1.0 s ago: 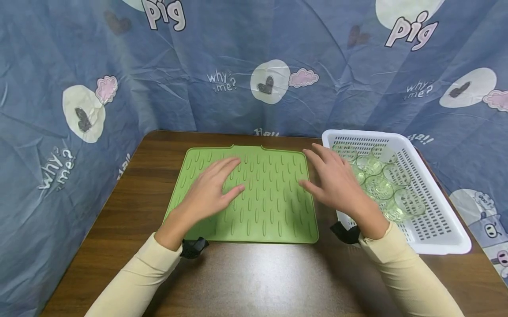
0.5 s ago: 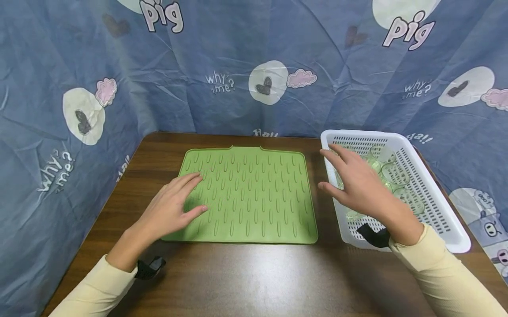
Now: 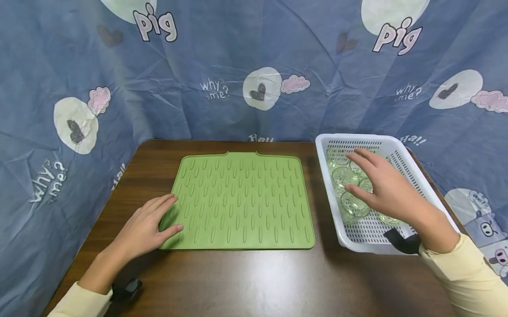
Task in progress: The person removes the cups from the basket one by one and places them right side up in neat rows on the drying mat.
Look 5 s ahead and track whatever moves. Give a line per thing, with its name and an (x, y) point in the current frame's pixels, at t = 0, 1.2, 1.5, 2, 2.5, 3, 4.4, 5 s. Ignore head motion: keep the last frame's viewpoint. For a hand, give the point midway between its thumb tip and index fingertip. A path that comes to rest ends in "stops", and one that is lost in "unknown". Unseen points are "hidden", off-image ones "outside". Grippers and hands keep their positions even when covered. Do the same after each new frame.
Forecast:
left hand: (174, 210) (167, 229) stops
right hand: (337, 171) (368, 193) (372, 193) (388, 195) (393, 196) (390, 199) (385, 202) (389, 197)

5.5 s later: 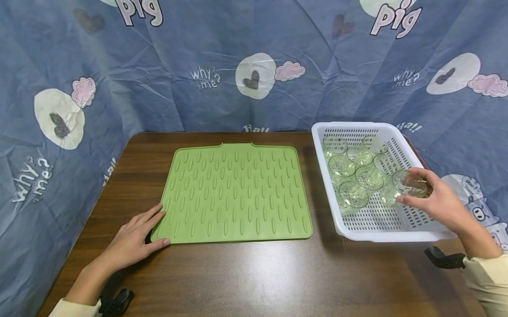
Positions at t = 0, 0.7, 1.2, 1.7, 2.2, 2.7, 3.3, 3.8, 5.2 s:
green glass cup: (404, 188) (408, 177) (397, 162) (369, 152) (344, 145) (327, 145) (293, 148) (258, 146) (217, 148)
right hand: (392, 185) (396, 169) (379, 159) (354, 151) (330, 143) (312, 142) (281, 146) (247, 144) (210, 142)

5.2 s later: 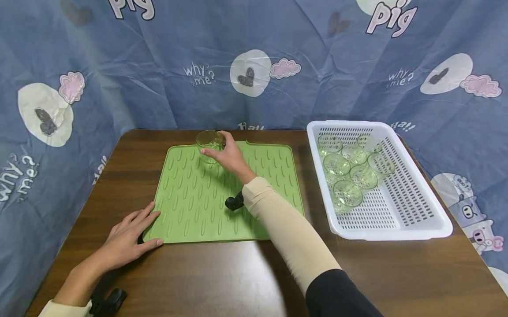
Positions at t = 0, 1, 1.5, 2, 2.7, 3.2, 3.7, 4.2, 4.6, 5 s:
green glass cup: (210, 146) (200, 152) (193, 150) (185, 152) (180, 153) stops
right hand: (204, 140) (194, 147) (187, 146) (179, 147) (176, 147) (175, 147) (175, 148) (179, 143) (190, 135) (193, 134)

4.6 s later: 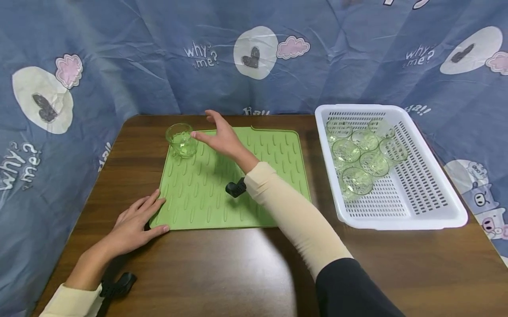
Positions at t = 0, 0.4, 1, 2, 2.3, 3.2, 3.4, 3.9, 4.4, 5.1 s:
right hand: (193, 122) (195, 122) (245, 137) (359, 146) (360, 162) (345, 182) (343, 183) (341, 183) stops

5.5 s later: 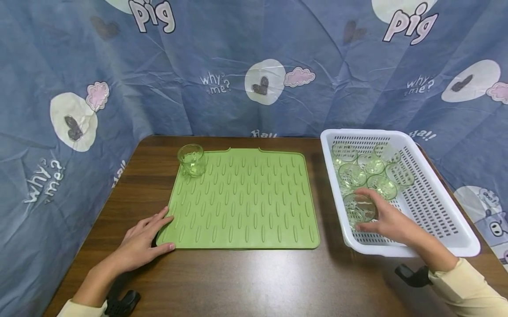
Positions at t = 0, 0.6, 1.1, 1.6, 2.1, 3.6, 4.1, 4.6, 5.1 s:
green glass cup: (358, 210) (358, 210) (359, 207) (361, 204) (383, 194) (335, 162) (309, 162) (289, 162) (272, 152)
right hand: (345, 208) (345, 209) (346, 204) (350, 200) (370, 189) (323, 160) (300, 160) (281, 158) (264, 149)

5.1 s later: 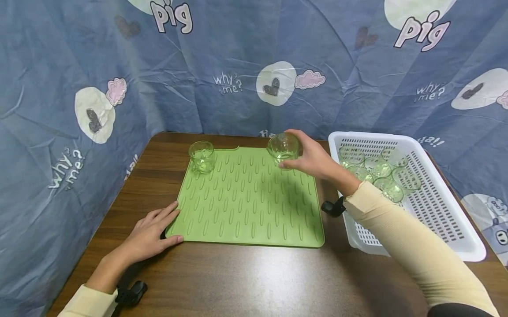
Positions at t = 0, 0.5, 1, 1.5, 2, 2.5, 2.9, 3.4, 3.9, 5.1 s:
green glass cup: (283, 150) (269, 149) (267, 146) (263, 153) (251, 150) (238, 152) (234, 155) stops
right hand: (274, 148) (259, 147) (258, 141) (255, 147) (243, 144) (230, 146) (228, 149) (227, 151) stops

